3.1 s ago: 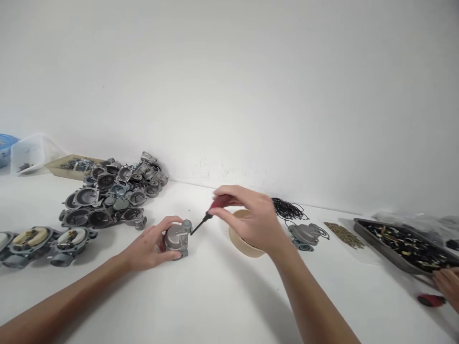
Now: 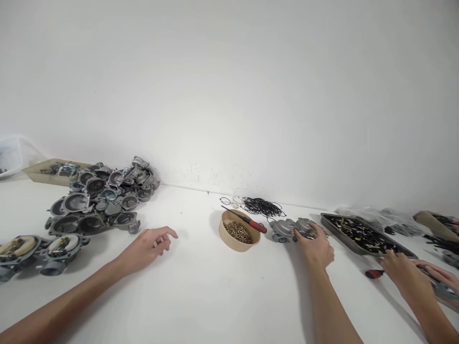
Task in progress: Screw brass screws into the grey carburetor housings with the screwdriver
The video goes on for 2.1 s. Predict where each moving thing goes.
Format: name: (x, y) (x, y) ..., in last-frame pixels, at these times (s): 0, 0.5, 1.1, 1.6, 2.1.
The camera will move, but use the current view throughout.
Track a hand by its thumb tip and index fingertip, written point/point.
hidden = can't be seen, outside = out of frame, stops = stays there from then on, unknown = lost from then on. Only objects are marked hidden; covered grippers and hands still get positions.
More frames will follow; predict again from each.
left hand: (169, 241)/(175, 241) (170, 245)/(176, 247) (169, 247)/(175, 248) (148, 226)/(147, 223) unknown

